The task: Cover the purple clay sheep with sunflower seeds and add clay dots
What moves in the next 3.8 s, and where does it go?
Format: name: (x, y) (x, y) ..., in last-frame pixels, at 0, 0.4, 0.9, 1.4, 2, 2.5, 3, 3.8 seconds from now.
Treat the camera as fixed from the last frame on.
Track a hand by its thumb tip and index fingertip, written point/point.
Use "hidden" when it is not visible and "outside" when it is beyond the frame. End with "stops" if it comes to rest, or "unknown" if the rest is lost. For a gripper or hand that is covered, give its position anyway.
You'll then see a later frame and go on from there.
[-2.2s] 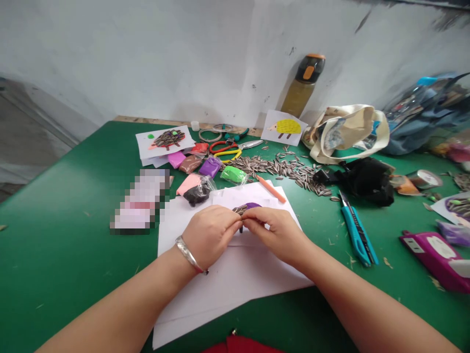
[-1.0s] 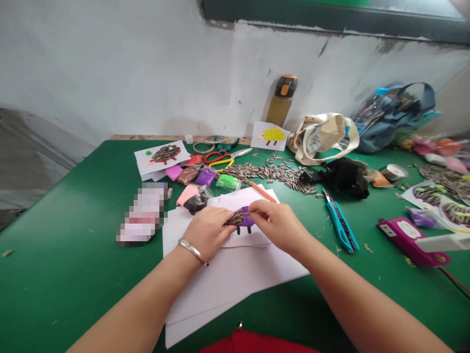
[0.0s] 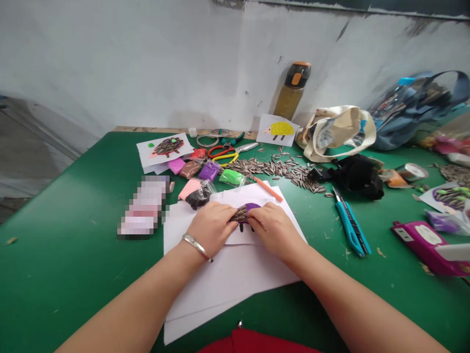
right hand: (251, 217)/(250, 225) (250, 219)/(251, 227) (256, 221)/(258, 229) (256, 220)/(259, 229) (253, 220)/(254, 225) stops

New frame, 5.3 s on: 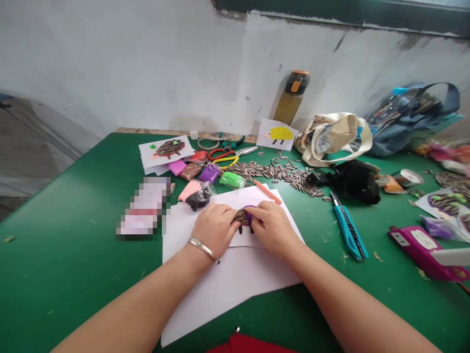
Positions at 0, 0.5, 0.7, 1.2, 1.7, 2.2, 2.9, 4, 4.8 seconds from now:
left hand: (239, 221)/(239, 217) (238, 221)/(239, 216) (238, 221)/(239, 216) (239, 221)/(237, 217) (237, 223)/(236, 218) (238, 223)/(238, 218) (231, 222)/(235, 219) (225, 219)/(226, 224) (225, 220)/(227, 224)
right hand: (255, 217)/(243, 213) (256, 216)/(243, 213) (256, 216)/(243, 213) (272, 202)/(262, 197) (280, 184)/(272, 182) (282, 182)/(275, 183) (285, 181)/(278, 180) (232, 208)/(237, 215) (232, 213)/(234, 219)

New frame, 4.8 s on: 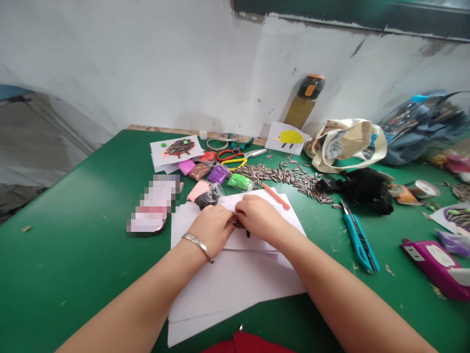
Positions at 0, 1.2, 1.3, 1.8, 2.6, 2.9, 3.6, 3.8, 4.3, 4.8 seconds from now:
right hand: (241, 215)/(242, 221) (249, 208)/(243, 211) (248, 210)/(244, 216) (245, 214)/(243, 221) (244, 217)/(244, 221) (245, 220)/(243, 220) (251, 209)/(250, 216) (250, 207)/(248, 215) (250, 215)/(245, 215) (253, 204)/(247, 209)

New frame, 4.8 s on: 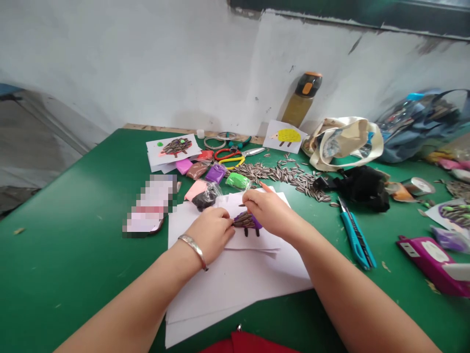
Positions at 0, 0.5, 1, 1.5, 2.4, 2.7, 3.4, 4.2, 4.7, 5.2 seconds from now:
striped sunflower seed: hidden hidden hidden hidden hidden hidden hidden (246, 219) (249, 218) (262, 206)
left hand: (235, 227)/(232, 234) (234, 228)/(231, 235) (233, 229)/(232, 233) (233, 231)/(232, 235) (234, 232)/(233, 233) (235, 231)/(233, 232) (261, 248)/(257, 246) (252, 229)/(252, 236) (249, 221)/(248, 233) (245, 222)/(246, 213)
right hand: (250, 203)/(244, 208) (245, 212)/(241, 219) (243, 219)/(240, 219) (243, 221)/(238, 219) (256, 221)/(251, 225) unknown

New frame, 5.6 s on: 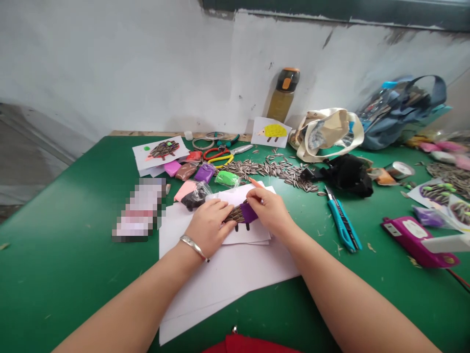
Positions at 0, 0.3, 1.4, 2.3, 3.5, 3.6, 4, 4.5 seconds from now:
right hand: (253, 199)/(246, 204) (251, 200)/(247, 208) (248, 202)/(242, 211) (249, 202)/(242, 207) (253, 202)/(242, 206) (254, 203)/(243, 206) (253, 201)/(243, 204) (292, 185)/(283, 181)

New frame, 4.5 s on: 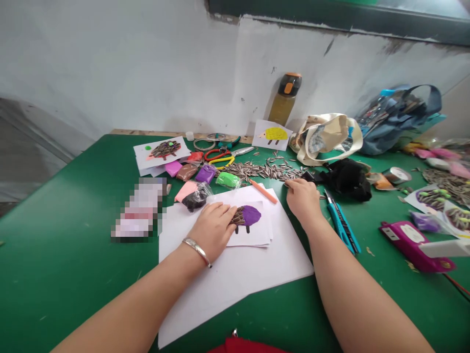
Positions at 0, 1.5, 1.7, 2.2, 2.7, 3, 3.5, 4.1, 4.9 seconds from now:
striped sunflower seed: (285, 183) (248, 209) (247, 208) (244, 210) (243, 211) (244, 209) (246, 209) (245, 210) (242, 211)
right hand: (293, 188)/(284, 184) (255, 210)/(249, 212) (254, 208)/(250, 213) (250, 206)/(246, 214) (248, 207)/(244, 216) (251, 207)/(246, 214) (254, 211)/(248, 220) (254, 212)/(249, 222) (281, 195)/(273, 197)

